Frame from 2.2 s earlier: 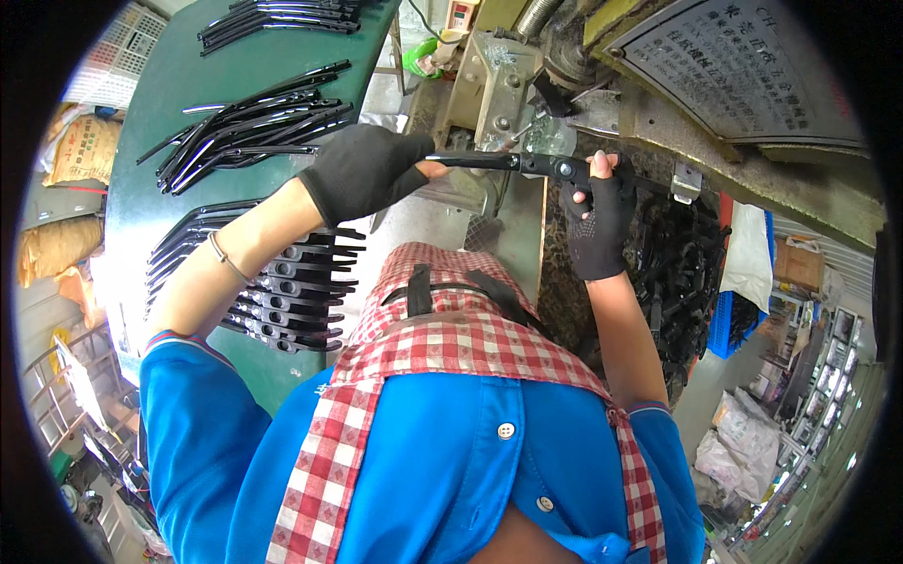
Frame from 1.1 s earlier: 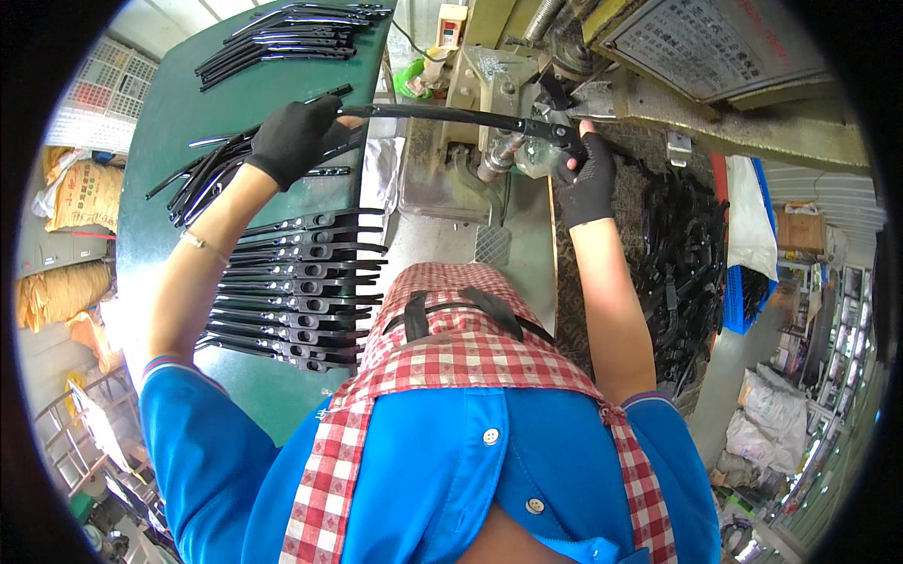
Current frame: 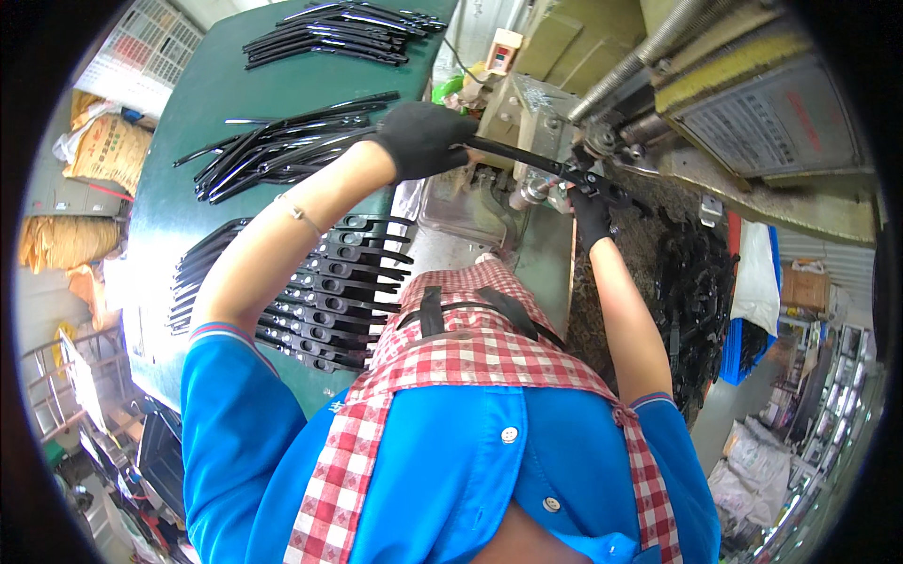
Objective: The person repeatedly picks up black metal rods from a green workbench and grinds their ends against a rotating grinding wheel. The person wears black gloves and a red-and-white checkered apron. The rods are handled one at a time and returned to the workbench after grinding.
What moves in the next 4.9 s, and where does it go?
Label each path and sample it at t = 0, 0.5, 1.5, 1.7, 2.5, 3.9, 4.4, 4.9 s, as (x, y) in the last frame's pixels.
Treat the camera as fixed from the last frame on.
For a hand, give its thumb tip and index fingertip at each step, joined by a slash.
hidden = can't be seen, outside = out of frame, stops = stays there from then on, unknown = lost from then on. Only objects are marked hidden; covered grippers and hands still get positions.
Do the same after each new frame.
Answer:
black wiper arm with hinged head: (459, 140) (362, 178) (352, 208) stops
bent black metal rod: hidden hidden (317, 178) (317, 169) (484, 196) (413, 194) (425, 168) (431, 134)
black wiper arm head: hidden hidden hidden hidden (656, 246) (591, 223) (599, 197) (601, 187)
left hand: (472, 156)/(459, 138) (418, 188)/(433, 168) (302, 181)/(307, 167) (293, 175)/(302, 160) (502, 213)/(494, 190) (359, 200)/(339, 209) (372, 176)/(352, 185) (377, 139)/(352, 146)
right hand: (564, 184)/(566, 187) (561, 185)/(570, 181) (592, 188)/(596, 180) (656, 269)/(666, 265) (718, 257)/(706, 246) (595, 248)/(617, 226) (605, 216)/(619, 188) (598, 205)/(602, 187)

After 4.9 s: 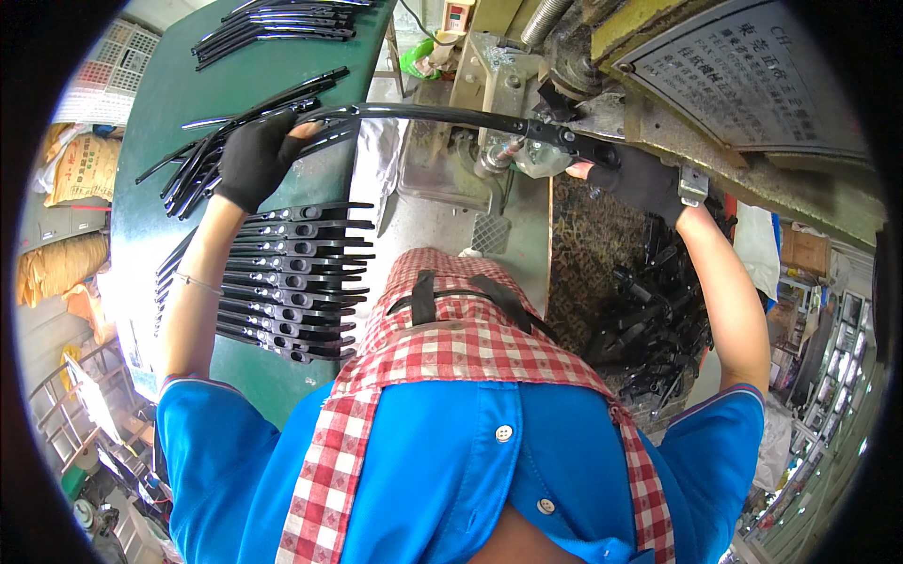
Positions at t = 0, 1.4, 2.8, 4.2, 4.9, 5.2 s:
bent black metal rod: (374, 110) (317, 128) (253, 203) stops
black wiper arm head: (581, 145) (590, 143) (318, 199) stops
bent black metal rod: hidden (247, 178) (280, 160) (372, 181) (397, 109) (389, 117)
black wiper arm head: hidden hidden hidden (569, 210) (585, 145) (563, 159)
left hand: (314, 126)/(295, 135) (456, 122)/(472, 94) (261, 177)/(266, 154) (416, 193)/(386, 179) (438, 127)/(412, 117) (428, 133)/(405, 118)
right hand: (568, 170)/(577, 148) (533, 138)/(540, 131) (649, 237)/(652, 229) (555, 234)/(578, 212) (562, 164)/(584, 141) (548, 182)/(577, 167)

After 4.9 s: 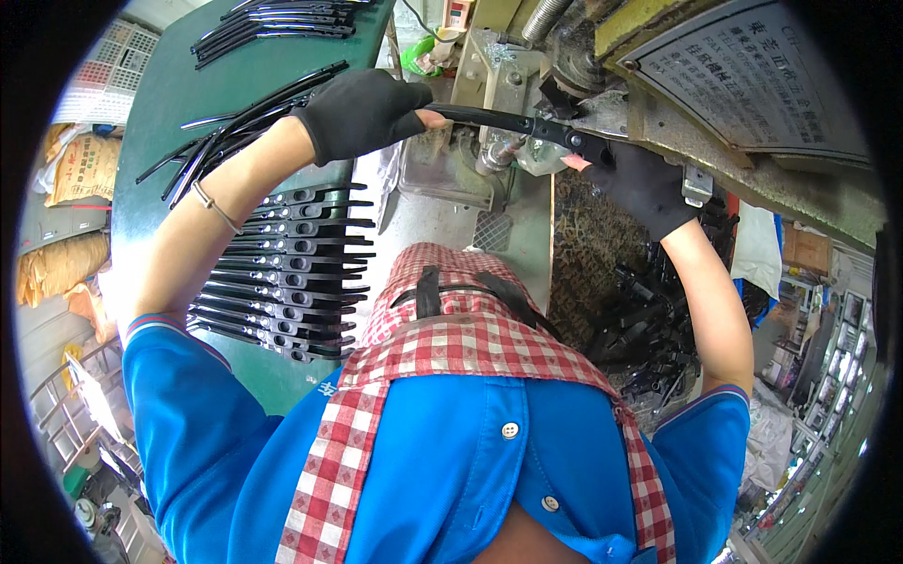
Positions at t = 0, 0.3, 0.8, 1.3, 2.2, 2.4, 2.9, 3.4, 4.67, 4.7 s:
bent black metal rod: (395, 109) (385, 114) (391, 89) (376, 92) (366, 102) (356, 123) (183, 243) (238, 207) stops
black wiper arm head: (586, 144) (563, 157) (583, 150) (580, 137) (585, 147) (600, 116) (311, 196) (322, 191) stops
bent black metal rod: hidden hidden hidden hidden hidden hidden (255, 171) (262, 165) (344, 134) (346, 137)
left hand: (437, 126)/(411, 116) (427, 132)/(403, 116) (432, 110)/(413, 95) (442, 108)/(443, 91) (461, 122)/(475, 91) (448, 128)/(471, 106) (252, 214)/(250, 205) (243, 152)/(239, 137) (365, 141)/(369, 127) (374, 145)/(369, 133)
right hand: (562, 164)/(585, 140) (549, 181)/(577, 166) (562, 167)/(579, 143) (558, 163)/(581, 139) (534, 148)/(537, 141) (528, 139)/(535, 130) (534, 143)/(543, 138) (553, 125)/(552, 125) (649, 291)/(660, 278) (650, 286)/(661, 272)

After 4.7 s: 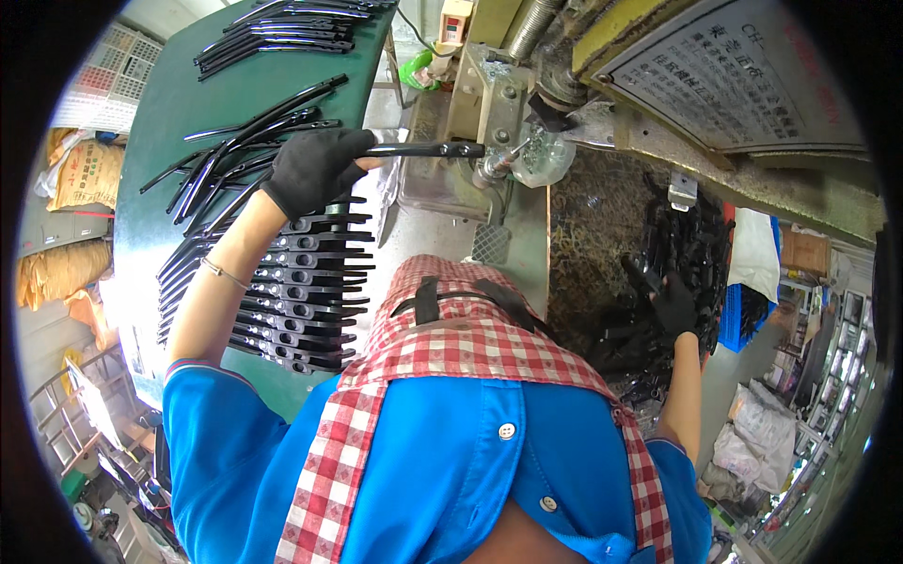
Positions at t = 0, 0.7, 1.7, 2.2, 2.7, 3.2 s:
bent black metal rod: (346, 152) (375, 169) (381, 116) (378, 118) (373, 111) (375, 97)
black wiper arm head: (645, 278) (573, 216) (577, 154) (573, 158) (571, 161) (562, 156)
left hand: (373, 160)/(367, 148) (428, 195)/(398, 172) (367, 128)/(350, 119) (344, 125)/(331, 122) (346, 114)/(333, 106) (379, 115)/(381, 90)
right hand: (647, 294)/(658, 279) (572, 233)/(590, 211) (563, 172)/(576, 147) (561, 175)/(579, 152) (555, 182)/(568, 155) (555, 179)/(573, 162)

